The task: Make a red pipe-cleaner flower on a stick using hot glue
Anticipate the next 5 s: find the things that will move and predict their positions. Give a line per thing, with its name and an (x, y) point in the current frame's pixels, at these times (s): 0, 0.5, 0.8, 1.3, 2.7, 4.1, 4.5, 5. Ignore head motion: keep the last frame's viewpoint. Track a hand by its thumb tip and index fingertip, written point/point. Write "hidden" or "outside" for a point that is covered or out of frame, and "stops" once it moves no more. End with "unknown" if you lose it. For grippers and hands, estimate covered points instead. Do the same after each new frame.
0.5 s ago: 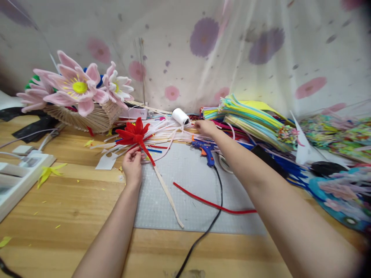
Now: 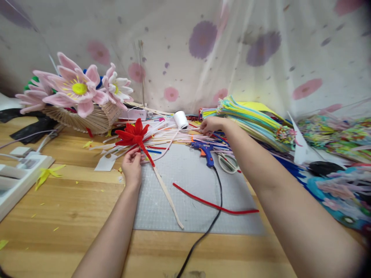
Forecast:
left hand: (140, 152)/(138, 149) (138, 152)/(136, 149) (138, 153)/(136, 149) (147, 158)/(146, 150) (172, 127)/(169, 133) (153, 162)/(154, 163) (202, 157)/(206, 160) (188, 157)/(193, 158)
right hand: (202, 134)/(201, 132) (226, 148)/(226, 144) (227, 154)/(229, 150) (262, 169)/(260, 165) (242, 168)/(241, 166) (248, 176)/(244, 171) (224, 176)/(222, 173) (219, 178)/(220, 181)

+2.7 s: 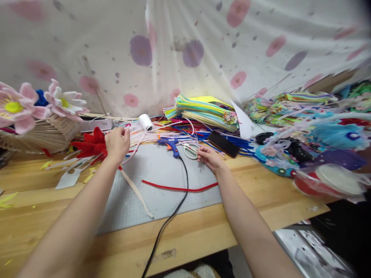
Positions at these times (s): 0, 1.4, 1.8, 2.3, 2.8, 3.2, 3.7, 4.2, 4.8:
red pipe-cleaner flower on stick: (101, 151) (101, 151) (101, 151) (101, 151) (101, 151) (101, 151) (101, 151) (114, 155) (111, 146)
long red pipe cleaner: (180, 189) (180, 189) (180, 189) (180, 189) (180, 189) (180, 189) (180, 189) (180, 189) (158, 174)
left hand: (129, 131)/(127, 136) (114, 166)/(117, 168) (160, 151)/(166, 153) (151, 154)/(155, 154) (134, 149)/(140, 150) (147, 146)/(151, 147) (93, 154)/(103, 152) (129, 166)/(123, 160) (131, 167)/(126, 158)
right hand: (198, 153)/(199, 152) (202, 158)/(201, 155) (181, 163)/(181, 161) (180, 166)/(182, 168) (208, 152)/(210, 153) (192, 153)/(194, 155) (151, 125)/(152, 124) (157, 177)/(158, 173) (162, 170)/(161, 169)

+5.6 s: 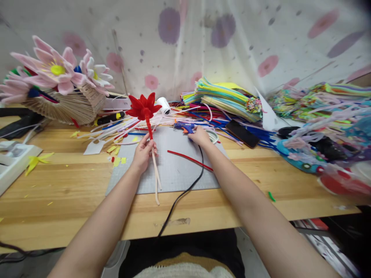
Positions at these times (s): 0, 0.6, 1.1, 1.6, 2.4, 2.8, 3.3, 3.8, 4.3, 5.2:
red pipe-cleaner flower on stick: (148, 125) (146, 127) (162, 130) (171, 139) (171, 139) (171, 139) (171, 139) (171, 138) (172, 138) (159, 130)
long red pipe cleaner: (196, 161) (196, 161) (196, 161) (196, 161) (196, 161) (196, 161) (196, 161) (196, 161) (221, 199) (209, 180)
blue hot glue gun: (187, 127) (197, 113) (200, 130) (214, 126) (208, 141) (208, 146) stops
left hand: (155, 141)/(153, 131) (153, 140)/(151, 131) (155, 144)/(156, 139) (144, 128)/(142, 128) (135, 100)/(133, 96) (178, 135)/(177, 134) (161, 135)/(157, 120) (164, 149)/(161, 148) (169, 150)/(167, 152) (165, 144)/(163, 135)
right hand: (189, 135)/(193, 131) (195, 127)/(197, 121) (196, 139)/(197, 134) (205, 134)/(205, 131) (204, 151)/(205, 150) (202, 144)/(207, 140) (267, 107)/(260, 115) (264, 99)/(261, 104) (191, 166)/(193, 164) (171, 146)/(168, 146)

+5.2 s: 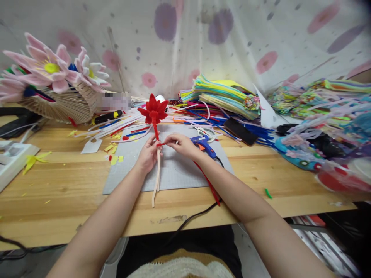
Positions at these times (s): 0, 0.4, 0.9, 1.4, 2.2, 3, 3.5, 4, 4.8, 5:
long red pipe cleaner: (206, 178) (163, 144) (209, 139) (200, 140) (214, 157) (198, 178) stops
blue hot glue gun: (203, 144) (203, 144) (203, 144) (203, 144) (203, 144) (198, 143) (191, 124) (186, 136) stops
left hand: (161, 142)/(160, 133) (163, 145)/(159, 134) (163, 145)/(162, 134) (163, 146)/(160, 134) (160, 142)/(153, 129) (161, 143)/(154, 129) (166, 147)/(156, 129) stops
right hand: (168, 144)/(165, 145) (168, 139)/(166, 142) (164, 137)/(163, 139) (160, 138)/(160, 139) (167, 139)/(166, 139) (204, 152)/(210, 149) (192, 139)/(193, 130) (185, 143)/(187, 145) (183, 144)/(188, 148) (183, 144)/(187, 148)

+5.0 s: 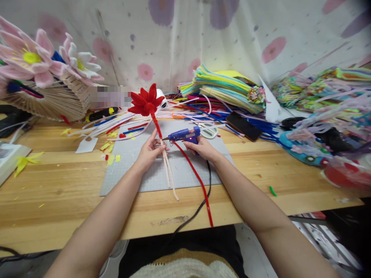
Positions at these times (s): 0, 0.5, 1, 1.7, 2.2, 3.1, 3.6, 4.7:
blue hot glue gun: (187, 136) (187, 136) (187, 136) (188, 135) (187, 135) (188, 133) (188, 134) (194, 128)
right hand: (183, 142)/(188, 145) (184, 143)/(190, 146) (184, 143)/(189, 146) (184, 141)/(190, 145) (184, 142)/(190, 144) (185, 141)/(189, 143) (184, 142)/(187, 142) (195, 135)/(201, 129)

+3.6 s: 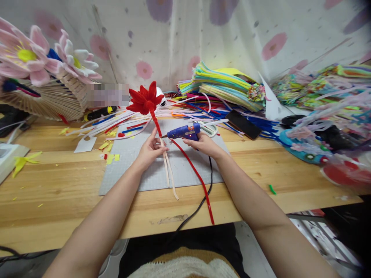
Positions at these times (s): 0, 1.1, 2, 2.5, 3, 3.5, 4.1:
long red pipe cleaner: (200, 177) (200, 177) (172, 134) (165, 133) (161, 135) stops
blue hot glue gun: (187, 133) (193, 127) stops
left hand: (168, 149)/(155, 125) (163, 145)/(150, 124) (159, 145)/(159, 126) (164, 143)/(162, 127) (161, 139)/(162, 126) (164, 141)/(161, 126) (164, 142)/(161, 126)
right hand: (184, 140)/(186, 141) (194, 134)/(201, 128) (177, 131)/(177, 135) (167, 132)/(169, 134) (164, 133)/(165, 133) (163, 134)/(164, 134) (160, 133)/(162, 135)

